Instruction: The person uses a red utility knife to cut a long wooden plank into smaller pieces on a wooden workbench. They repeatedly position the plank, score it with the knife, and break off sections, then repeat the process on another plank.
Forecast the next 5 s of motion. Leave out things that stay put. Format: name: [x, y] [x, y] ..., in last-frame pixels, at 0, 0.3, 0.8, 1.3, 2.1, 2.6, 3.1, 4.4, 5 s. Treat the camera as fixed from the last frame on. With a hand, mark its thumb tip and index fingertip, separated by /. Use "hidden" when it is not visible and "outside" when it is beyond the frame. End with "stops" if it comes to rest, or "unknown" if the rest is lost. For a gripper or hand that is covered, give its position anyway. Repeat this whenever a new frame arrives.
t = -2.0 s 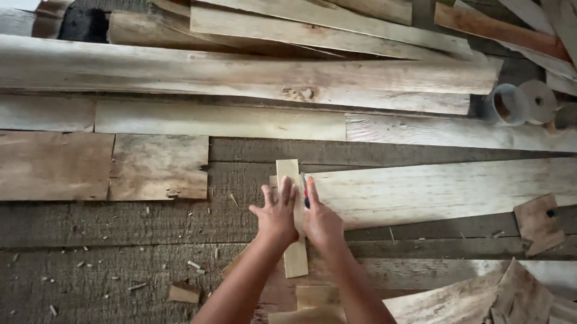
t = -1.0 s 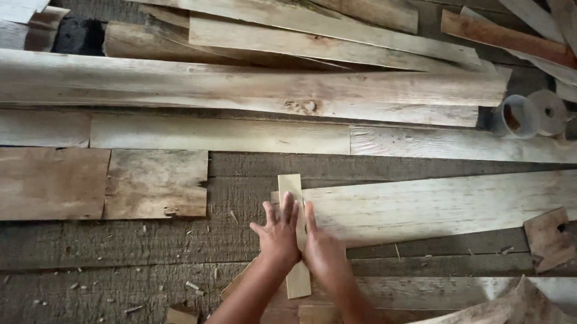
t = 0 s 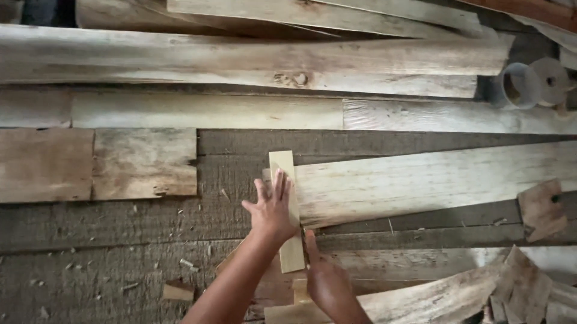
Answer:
red utility knife: hidden [316, 228] [301, 183] [303, 202] [306, 233] [305, 215] [303, 226] [346, 224] [331, 216]
long pale veneer plank: [437, 182] [437, 182] [437, 182] [437, 182] [437, 182] [437, 182] [437, 182] [458, 214] [460, 211]
pale wooden straightedge: [287, 212] [287, 212] [287, 213] [289, 212] [286, 210] [286, 212] [289, 212] [226, 281] [226, 281]
left hand: [295, 226]/[288, 179] [290, 234]/[289, 179] [290, 235]/[288, 185] [292, 235]/[288, 185] [292, 231]/[287, 177] [284, 224]/[287, 180] [276, 231]/[288, 180] [304, 214]/[309, 221] [315, 215]/[310, 213]
right hand: [315, 276]/[311, 231] [317, 249]/[319, 209] [304, 205]/[307, 171] [302, 216]/[301, 179] [307, 251]/[309, 215] [307, 242]/[313, 205] [292, 239]/[308, 236] [337, 231]/[348, 214] [326, 229]/[336, 211]

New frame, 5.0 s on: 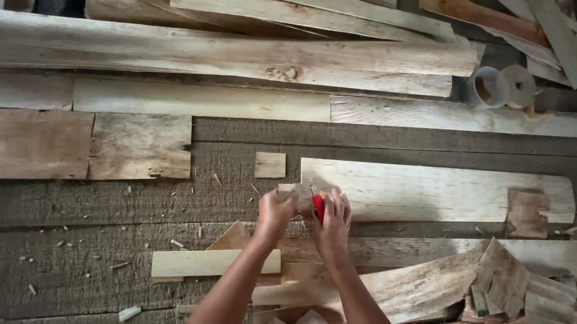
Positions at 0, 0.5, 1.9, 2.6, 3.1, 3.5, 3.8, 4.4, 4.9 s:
red utility knife: [317, 204] [309, 203] [304, 247] [309, 258] stops
long pale veneer plank: [435, 193] [434, 192] [429, 193] [375, 178] [365, 154] [362, 148] [358, 147] [352, 147] [351, 147]
small square veneer offcut: [270, 165] [270, 165] [242, 213] [255, 219] stops
small rectangular veneer offcut: [291, 195] hidden [266, 274] stops
left hand: [301, 200]/[296, 199] [305, 212]/[299, 207] [284, 187]/[284, 192] [235, 165]/[236, 153] [232, 175]/[218, 150] [262, 171]/[248, 148] [253, 170]/[239, 147] [251, 170]/[238, 148] [257, 172]/[239, 149]
right hand: [312, 214]/[321, 196] [306, 218]/[314, 194] [300, 258]/[307, 238] [372, 208]/[364, 202] [361, 178]/[367, 178] [349, 171]/[354, 171] [342, 172]/[348, 174] [342, 172]/[341, 169] [343, 172]/[341, 177]

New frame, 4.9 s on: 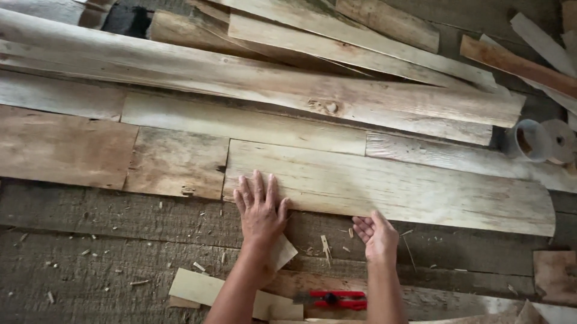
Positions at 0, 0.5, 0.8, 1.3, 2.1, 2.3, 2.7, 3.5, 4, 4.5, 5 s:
red utility knife: [334, 300] [334, 300] [334, 300] [334, 300] [334, 300] [334, 300] [334, 300] [334, 300] [326, 295] [330, 264] [286, 193]
long pale veneer plank: [388, 187] [385, 190] [387, 190] [385, 190] [386, 199] [382, 198] [380, 191] stops
left hand: [288, 201]/[273, 176] [288, 202]/[273, 177] [289, 202]/[273, 178] [289, 202]/[273, 177] [271, 221]/[263, 193] [223, 215]/[217, 188] [229, 192]/[221, 159] [234, 185]/[230, 158] [233, 185]/[231, 159] [232, 188]/[229, 162] [230, 189]/[229, 161]
right hand: [375, 210]/[371, 216] [377, 212]/[371, 218] [378, 213]/[372, 219] [343, 212]/[346, 209] [309, 218]/[321, 194] [291, 212]/[301, 196] [310, 232]/[325, 223] [316, 273]/[326, 265] [326, 304]/[321, 291] [321, 256]/[340, 249] [276, 204]/[296, 186]

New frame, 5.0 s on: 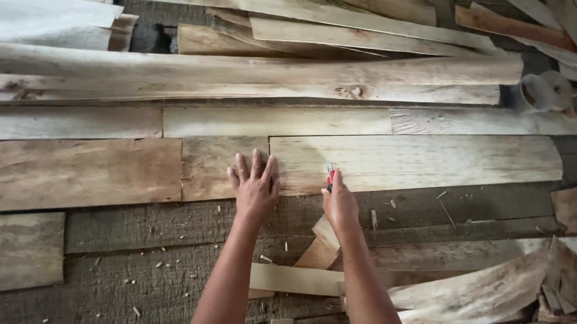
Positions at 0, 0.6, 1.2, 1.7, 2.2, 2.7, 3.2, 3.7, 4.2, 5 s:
red utility knife: [331, 179] [331, 182] [340, 188] [319, 185] [365, 186] [379, 186] [378, 186] [339, 185] [311, 174] [313, 181]
left hand: [280, 184]/[273, 159] [279, 183]/[274, 159] [277, 187]/[274, 161] [269, 157]/[261, 138] [317, 215]/[315, 188] [318, 213]/[311, 192] [317, 211]/[310, 192] [297, 198]/[299, 179] [274, 173]/[269, 152] [276, 170]/[268, 150]
right hand: [322, 192]/[336, 172] [321, 193]/[333, 172] [331, 199]/[342, 177] [310, 196]/[320, 174] [359, 202]/[374, 177] [372, 203]/[386, 180] [373, 199]/[385, 181] [338, 199]/[341, 173] [317, 193]/[317, 167] [310, 194]/[314, 167]

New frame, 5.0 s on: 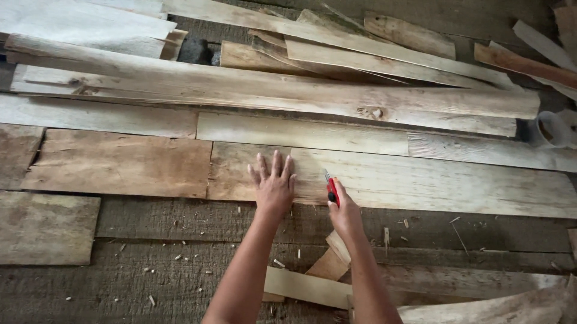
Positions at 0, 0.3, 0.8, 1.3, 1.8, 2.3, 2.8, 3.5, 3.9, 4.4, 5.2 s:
red utility knife: [332, 190] [345, 209] [393, 265] [450, 297] [458, 304] [489, 274] [526, 236] [396, 285] [366, 290] [455, 313] outside
small square veneer offcut: [338, 246] [338, 246] [338, 246] [338, 246] [338, 246] [338, 246] [340, 237] [292, 231] [287, 249] [415, 287] outside
brown veneer scrap: [326, 266] [326, 266] [326, 266] [326, 266] [326, 266] [326, 266] [318, 265] [306, 262] [304, 287] [413, 275] outside
dark-stained veneer sheet: [482, 309] [482, 309] [482, 309] outside outside [498, 320] [478, 253] [446, 252] stops
left hand: [296, 178]/[290, 159] [305, 204]/[302, 179] [355, 304]/[355, 280] [370, 308]/[371, 299] outside/[383, 318] [428, 311]/[392, 281] [339, 252]/[325, 237] [298, 250]/[289, 251] [293, 267]/[285, 264] [411, 297]/[416, 299] [487, 322]/[484, 307]
right hand: [327, 203]/[332, 178] [334, 213]/[344, 208] [391, 277]/[397, 269] [449, 305]/[453, 296] [454, 316]/[449, 304] [476, 289]/[475, 277] [508, 243]/[509, 236] [389, 288]/[385, 282] [366, 306]/[362, 286] [429, 311]/[435, 305] outside

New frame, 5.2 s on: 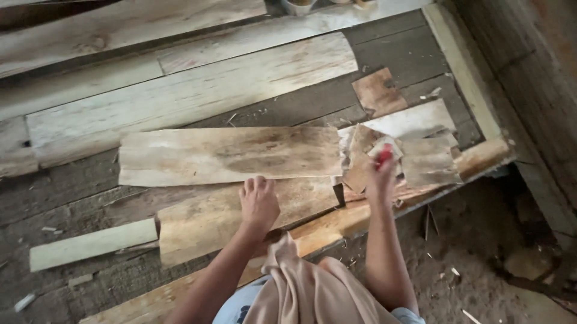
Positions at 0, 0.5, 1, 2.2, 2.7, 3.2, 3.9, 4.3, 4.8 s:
red utility knife: [384, 156] [272, 130] [333, 100] [264, 140] [219, 216] [134, 209] [113, 212] [138, 199] [115, 229]
pale wooden straightedge: [94, 245] [94, 245] [94, 245] [94, 245] [94, 245] [94, 245] [94, 245] [120, 232] [66, 239]
dark-stained veneer sheet: [233, 154] [228, 153] [271, 76] [159, 158] [95, 184] [7, 212] outside outside outside
tan veneer sheet: [242, 216] [242, 216] [252, 211] [204, 208] [180, 208] [69, 246] outside stops
left hand: [273, 199]/[272, 187] [245, 196]/[227, 179] [258, 194]/[253, 183] [178, 170]/[184, 179] [96, 199]/[113, 197] outside/[10, 227] outside outside outside/[17, 250]
right hand: [371, 161]/[375, 157] [276, 142]/[272, 117] [316, 104]/[325, 103] [264, 146]/[267, 131] [229, 225]/[226, 212] [127, 231]/[135, 198] [111, 225]/[108, 198] [148, 207]/[140, 188] [131, 238]/[107, 228]

